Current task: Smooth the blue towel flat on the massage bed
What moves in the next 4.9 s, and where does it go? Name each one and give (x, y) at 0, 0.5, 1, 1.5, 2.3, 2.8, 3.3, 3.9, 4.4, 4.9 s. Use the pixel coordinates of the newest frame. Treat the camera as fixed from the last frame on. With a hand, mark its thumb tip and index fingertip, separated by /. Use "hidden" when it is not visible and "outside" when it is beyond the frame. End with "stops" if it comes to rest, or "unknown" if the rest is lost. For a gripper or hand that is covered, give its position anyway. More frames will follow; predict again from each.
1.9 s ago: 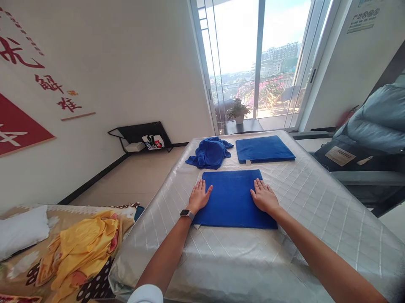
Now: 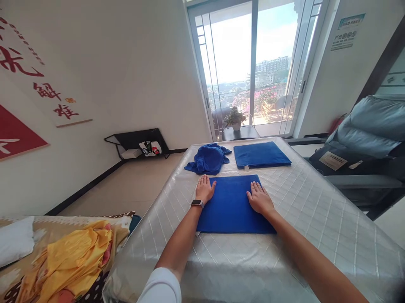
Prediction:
left hand: (216, 182)/(208, 176) (252, 193)/(247, 185) (217, 193)/(209, 185) (207, 190)/(199, 186) (216, 200)/(207, 192) (214, 200)/(206, 192) (266, 220)/(261, 203) (210, 224)/(201, 208) (209, 223)/(201, 208) (260, 204)/(254, 192)
right hand: (248, 192)/(251, 184) (250, 194)/(252, 184) (250, 193)/(253, 184) (250, 200)/(253, 190) (251, 200)/(253, 190) (253, 217)/(257, 203) (258, 219)/(256, 204) (254, 217)/(256, 204) (251, 205)/(255, 193) (255, 207)/(254, 195)

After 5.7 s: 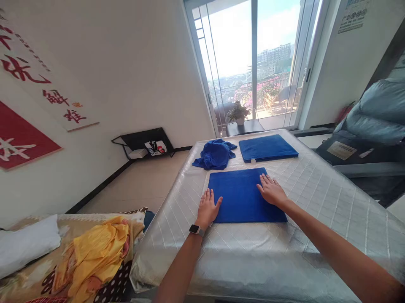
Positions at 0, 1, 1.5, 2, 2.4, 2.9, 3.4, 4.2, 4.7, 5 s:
left hand: (222, 198)/(212, 190) (226, 182)/(216, 178) (223, 183)/(214, 179) (241, 182)/(234, 175) (258, 173)/(254, 170) (225, 176)/(218, 173) (224, 176)/(218, 172) (238, 184)/(231, 178) (222, 184)/(213, 180) (232, 180)/(218, 175)
right hand: (259, 186)/(261, 177) (257, 183)/(259, 175) (254, 175)/(257, 167) stops

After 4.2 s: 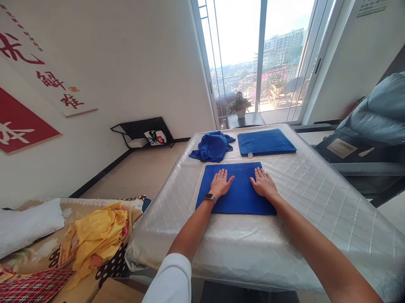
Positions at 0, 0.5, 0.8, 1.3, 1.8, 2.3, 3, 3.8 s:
left hand: (232, 177)/(226, 171) (216, 176)/(208, 172) (226, 173)/(213, 168) (242, 189)/(237, 179) (215, 196)/(207, 185) (256, 200)/(251, 186) (216, 206)/(207, 192) (216, 199)/(208, 192)
right hand: (251, 178)/(256, 170) (253, 181)/(257, 172) (253, 188)/(258, 178) (254, 188)/(258, 178) (256, 191)/(256, 179) (257, 205)/(259, 192) (256, 205)/(258, 191) (253, 190)/(258, 180)

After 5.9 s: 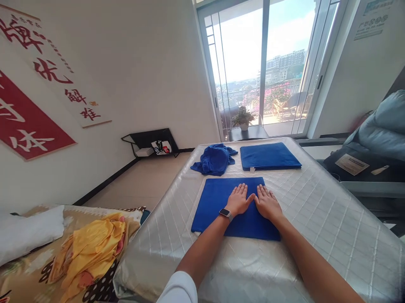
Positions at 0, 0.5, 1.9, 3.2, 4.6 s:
left hand: (253, 195)/(248, 186) (217, 191)/(210, 185) (223, 182)/(217, 177) (241, 190)/(237, 183) (209, 180)/(209, 181)
right hand: (256, 197)/(258, 187) (255, 196)/(259, 186) (254, 185)/(257, 178) (253, 194)/(257, 185) (259, 171)/(262, 175)

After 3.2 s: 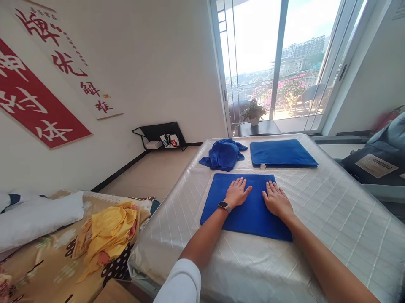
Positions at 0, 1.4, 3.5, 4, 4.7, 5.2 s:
blue rectangular towel: (245, 203) (245, 201) outside outside (264, 240) (256, 208)
left hand: (250, 187)/(246, 179) (217, 175)/(217, 176) (177, 190)/(174, 176) (113, 272)/(95, 262) (222, 187)/(220, 184) (227, 175)/(225, 173)
right hand: (263, 192)/(267, 183) (270, 168)/(274, 173) unknown

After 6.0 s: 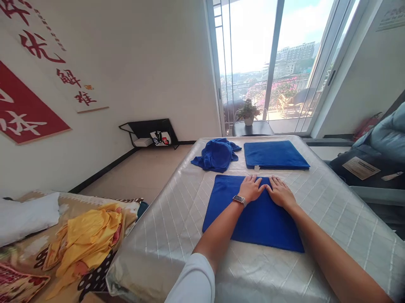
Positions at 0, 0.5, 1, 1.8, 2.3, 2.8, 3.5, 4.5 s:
left hand: (264, 186)/(261, 179) (226, 183)/(218, 176) (233, 180)/(224, 174) (223, 190)/(213, 184) (223, 192)/(215, 187) (240, 189)/(233, 183) (231, 181)/(224, 175) (236, 189)/(226, 181)

